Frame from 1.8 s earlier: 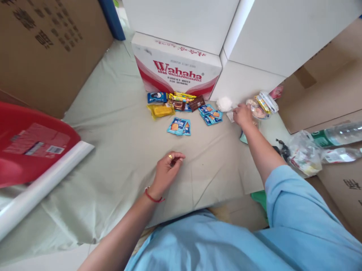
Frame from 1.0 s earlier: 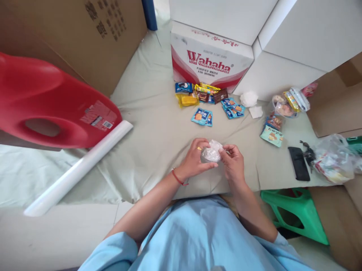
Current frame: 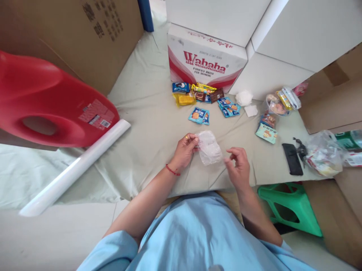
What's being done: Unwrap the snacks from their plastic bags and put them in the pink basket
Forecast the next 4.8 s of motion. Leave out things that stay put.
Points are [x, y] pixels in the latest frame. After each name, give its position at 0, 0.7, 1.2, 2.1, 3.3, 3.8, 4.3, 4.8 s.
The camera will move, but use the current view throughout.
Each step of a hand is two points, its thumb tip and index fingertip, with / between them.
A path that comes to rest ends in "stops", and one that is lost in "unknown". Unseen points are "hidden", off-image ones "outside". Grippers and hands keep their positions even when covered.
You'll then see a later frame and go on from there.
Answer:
clear plastic wrap sheet: [209, 148] [210, 148] [207, 154] [220, 149] [215, 151] [212, 147] [205, 151] [209, 151]
left hand: [201, 139]/[196, 141] [203, 144]/[197, 143] [206, 143]/[203, 148] [203, 140]/[197, 145] [210, 149]/[204, 142] [189, 141]/[183, 143] [178, 154]/[172, 147] [191, 140]/[189, 146]
right hand: [221, 157]/[223, 152] [228, 152]/[228, 152] [218, 151]/[214, 149] [245, 139]/[241, 144] [212, 146]/[211, 149] [233, 151]/[231, 153] stops

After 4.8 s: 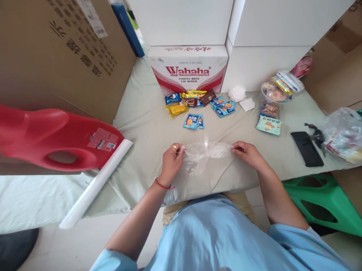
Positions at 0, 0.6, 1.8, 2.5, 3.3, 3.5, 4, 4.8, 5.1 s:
yellow snack packet: [177, 109] [177, 109] [177, 109] [177, 109] [177, 109] [177, 109] [177, 109] [203, 146] [202, 150]
left hand: [185, 147]/[185, 152] [178, 146]/[178, 151] [181, 153]/[186, 145] [182, 150]/[186, 147] [190, 157]/[190, 143] [188, 157]/[187, 143] [189, 159]/[187, 144] [190, 159]/[187, 145] [185, 158]/[184, 145]
right hand: [232, 151]/[231, 151] [221, 143]/[219, 138] [231, 174]/[225, 172] [195, 176]/[195, 179] [206, 152]/[207, 139] [220, 155]/[219, 144] [202, 115]/[198, 112] [208, 151]/[201, 143] [209, 155]/[202, 144]

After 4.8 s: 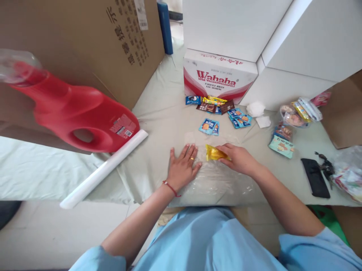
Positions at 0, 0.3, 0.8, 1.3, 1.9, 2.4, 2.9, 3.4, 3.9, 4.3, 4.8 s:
clear plastic wrap sheet: [219, 167] [219, 167] [216, 165] [216, 164] [211, 161] [217, 159] [216, 152] [215, 152] [213, 151] [211, 150] [212, 155]
left hand: [201, 163]/[200, 148] [197, 162]/[197, 148] [182, 168]/[192, 157] [182, 162]/[200, 160] [183, 160]/[191, 159] [189, 172]/[209, 170] [192, 155]/[192, 160] [190, 152]/[189, 152] [194, 148]/[182, 132] [192, 148]/[192, 146] [186, 150]/[192, 145]
right hand: [221, 159]/[215, 150] [221, 164]/[216, 151] [240, 189]/[235, 187] [245, 172]/[240, 172] [239, 155]/[237, 157] [238, 151]/[237, 153] [238, 147]/[239, 150] [238, 147]/[237, 149] [215, 140]/[215, 129] [217, 146]/[212, 145] [225, 166]/[214, 166]

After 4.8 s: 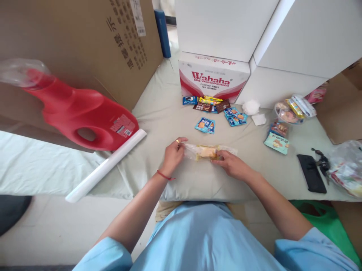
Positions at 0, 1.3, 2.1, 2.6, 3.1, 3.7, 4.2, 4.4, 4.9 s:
clear plastic wrap sheet: [208, 152] [204, 148] [211, 153] [254, 156] [287, 134] [293, 137] stops
clear plastic wrap sheet: [259, 119] [259, 119] [259, 119] [259, 119] [259, 119] [257, 117] [238, 157] [228, 169] [236, 179]
yellow snack packet: [208, 153] [203, 148] [212, 153] [254, 156] [287, 134] [293, 137] stops
left hand: [182, 147]/[188, 143] [210, 163]/[215, 154] [197, 162]/[195, 154] [216, 169]/[214, 165] [174, 177]/[168, 169] [176, 181]/[175, 177] [205, 170]/[205, 170] [223, 166]/[220, 164] [221, 190]/[221, 192]
right hand: [220, 163]/[210, 163] [208, 145]/[207, 146] [221, 151]/[217, 145] [264, 154]/[260, 151] [292, 131]/[296, 129] [259, 118]/[261, 115] [237, 156]/[238, 156] [226, 166]/[227, 165] [241, 165]/[243, 165]

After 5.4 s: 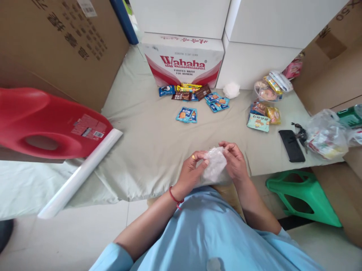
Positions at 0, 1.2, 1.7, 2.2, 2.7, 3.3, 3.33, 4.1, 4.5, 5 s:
clear plastic wrap sheet: [214, 163] [206, 159] [195, 159] [194, 145] [202, 146] [208, 156] [208, 157] [209, 156] [196, 145] [194, 139]
left hand: [210, 160]/[207, 162] [196, 151]/[195, 158] [185, 143]/[181, 148] [174, 138]/[172, 153] [190, 149]/[192, 148] [193, 157]/[194, 159] [192, 158]/[194, 157] [200, 147]/[198, 153] [171, 134]/[166, 141] [172, 142]/[166, 145]
right hand: [224, 150]/[227, 152] [231, 150]/[225, 151] [222, 158]/[224, 161] [215, 163]/[217, 166] [205, 177]/[208, 180] [224, 149]/[222, 148] [224, 149]/[222, 148] [215, 155]/[217, 144] [215, 142]/[217, 145] [211, 129]/[210, 120]

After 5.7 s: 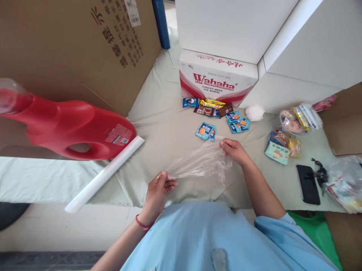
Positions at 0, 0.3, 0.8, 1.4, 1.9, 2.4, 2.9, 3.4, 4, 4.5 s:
clear plastic wrap sheet: [203, 163] [203, 166] [203, 171] [203, 169] [206, 165] [208, 160] [208, 165] [209, 162] [207, 164] [205, 162]
left hand: [169, 171]/[170, 179] [149, 183]/[147, 182] [199, 157]/[197, 162] [180, 152]/[177, 157] [175, 169]/[177, 176] [182, 158]/[177, 170] [178, 173]/[171, 174] [176, 171]/[171, 170] [185, 173]/[178, 166] [182, 164]/[179, 165]
right hand: [219, 143]/[219, 148] [204, 143]/[207, 147] [206, 166]/[197, 154] [219, 144]/[220, 144] [223, 137]/[224, 137] [215, 194]/[208, 185] [230, 178]/[227, 181] [197, 209]/[193, 206] [206, 161]/[203, 158] [196, 184]/[198, 185]

